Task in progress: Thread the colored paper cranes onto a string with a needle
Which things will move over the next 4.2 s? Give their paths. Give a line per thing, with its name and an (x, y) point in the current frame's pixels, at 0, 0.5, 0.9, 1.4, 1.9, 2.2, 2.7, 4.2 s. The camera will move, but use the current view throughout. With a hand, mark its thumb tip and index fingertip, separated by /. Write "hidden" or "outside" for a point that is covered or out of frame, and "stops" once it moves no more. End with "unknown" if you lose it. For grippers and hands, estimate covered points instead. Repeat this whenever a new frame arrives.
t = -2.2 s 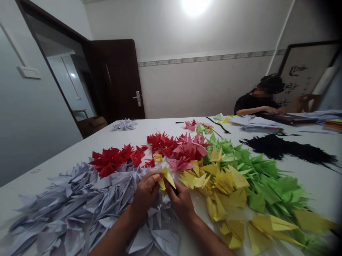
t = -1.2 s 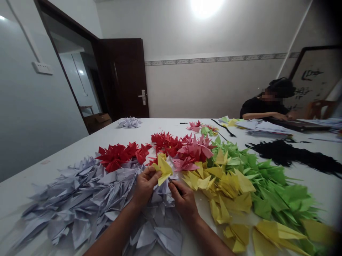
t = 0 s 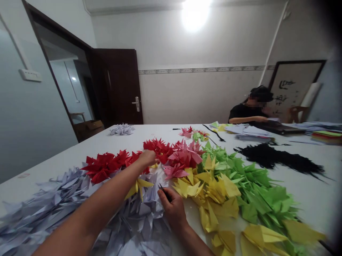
black thread snips: (165, 193) (166, 193) (174, 190) (171, 193) (164, 191) stops
yellow paper crane: hidden (154, 152) (160, 175) (161, 184) (155, 183) (150, 181) (151, 181) (151, 184)
left hand: (158, 160)/(155, 159) (151, 155)/(152, 155) (154, 186)/(158, 187) (156, 198)/(162, 200) (149, 190)/(153, 187) (150, 188)/(152, 187) (150, 190)/(152, 188) (144, 189)/(149, 190)
right hand: (159, 190)/(157, 197) (159, 190)/(157, 197) (167, 187)/(164, 186) (164, 192)/(163, 188) (162, 194)/(158, 193) (159, 195)/(156, 195) (160, 195)/(155, 197) (158, 197)/(156, 200)

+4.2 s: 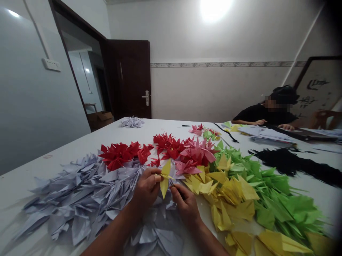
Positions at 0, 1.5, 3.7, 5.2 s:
black thread snips: (175, 187) (177, 189) (172, 187) (178, 193)
yellow paper crane: (166, 177) (174, 162) hidden hidden
yellow paper crane: hidden hidden outside (200, 181)
left hand: (159, 181)/(163, 182) (175, 171)/(171, 167) (317, 229)/(329, 242) (196, 176)/(190, 166)
right hand: (172, 190)/(168, 193) (170, 186)/(168, 189) (165, 188)/(166, 187) (170, 184)/(169, 184)

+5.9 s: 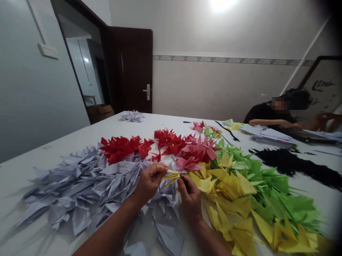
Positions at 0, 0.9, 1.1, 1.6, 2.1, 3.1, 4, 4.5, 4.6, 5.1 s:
black thread snips: (184, 181) (180, 184) (179, 189) (179, 189) (179, 190) outside (214, 255) (208, 245) (183, 199) (177, 188)
yellow paper crane: (172, 176) (165, 168) (165, 172) (170, 175) (168, 176) outside outside outside hidden hidden
left hand: (165, 171)/(167, 174) (159, 167)/(158, 162) (159, 168)/(159, 164) (166, 177)/(170, 175) (160, 172)/(163, 171) (203, 251)/outside outside (149, 189)/(158, 187) (159, 158)/(167, 153) unknown
right hand: (179, 180)/(176, 176) (174, 184)/(172, 182) (170, 187)/(169, 185) (170, 186)/(168, 184) (170, 187)/(169, 184) outside/(213, 245) unknown

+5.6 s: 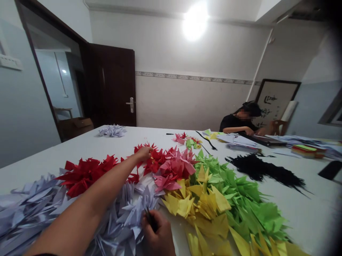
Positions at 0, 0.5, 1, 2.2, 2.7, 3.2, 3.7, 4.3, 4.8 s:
black thread snips: (151, 220) (150, 220) (149, 221) (161, 216) (160, 218) (157, 220) (159, 222) (154, 227) (158, 219)
yellow paper crane: hidden hidden (150, 140) (143, 210) (141, 209) (139, 208) (137, 200) (138, 205) (144, 207)
right hand: (144, 218)/(143, 225) (143, 219)/(141, 226) (143, 220)/(140, 227) (151, 215)/(150, 216) (151, 218)/(152, 209) (148, 220)/(148, 210) (151, 221)/(149, 210) (147, 227)/(144, 218) (151, 221)/(152, 207)

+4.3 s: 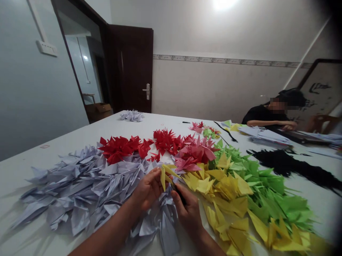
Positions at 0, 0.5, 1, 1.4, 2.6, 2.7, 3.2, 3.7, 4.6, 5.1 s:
black thread snips: (180, 193) (182, 189) (182, 191) (181, 192) outside outside outside outside outside (194, 190)
yellow paper crane: (166, 174) (171, 176) (173, 182) (169, 176) outside outside outside stops
yellow paper crane: hidden hidden hidden hidden hidden hidden hidden hidden (248, 241) (177, 185)
left hand: (162, 170)/(163, 170) (168, 175)/(165, 173) (171, 179)/(169, 177) (167, 173)/(166, 172) (172, 184)/(170, 177) (173, 194)/(173, 187) outside (153, 248)/(160, 244) outside/(201, 255) (170, 184)/(173, 176)
right hand: (174, 192)/(170, 185) (175, 189)/(176, 179) (176, 188)/(175, 184) (175, 190)/(176, 182) outside outside outside outside/(204, 251) (254, 250)/(254, 243) (185, 184)/(184, 183)

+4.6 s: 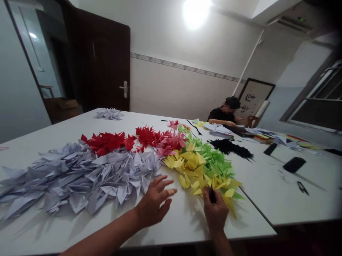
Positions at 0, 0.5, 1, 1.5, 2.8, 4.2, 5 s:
black thread snips: (212, 194) (172, 165) (162, 173) (165, 172) (165, 169) (163, 174) (163, 175)
yellow paper crane: (201, 187) (161, 163) (154, 160) (159, 161) (152, 159) (156, 164) (156, 164)
left hand: (168, 200)/(176, 194) (157, 161)/(158, 158) (152, 157)/(151, 157) (157, 162)/(155, 159) (150, 157)/(149, 158) (153, 160)/(153, 161) (153, 160)/(151, 161)
right hand: (204, 188)/(205, 188) (166, 161)/(165, 162) (159, 173)/(157, 169) (159, 169)/(158, 175) (162, 167)/(158, 172) (157, 174)/(153, 172) (157, 174)/(154, 171)

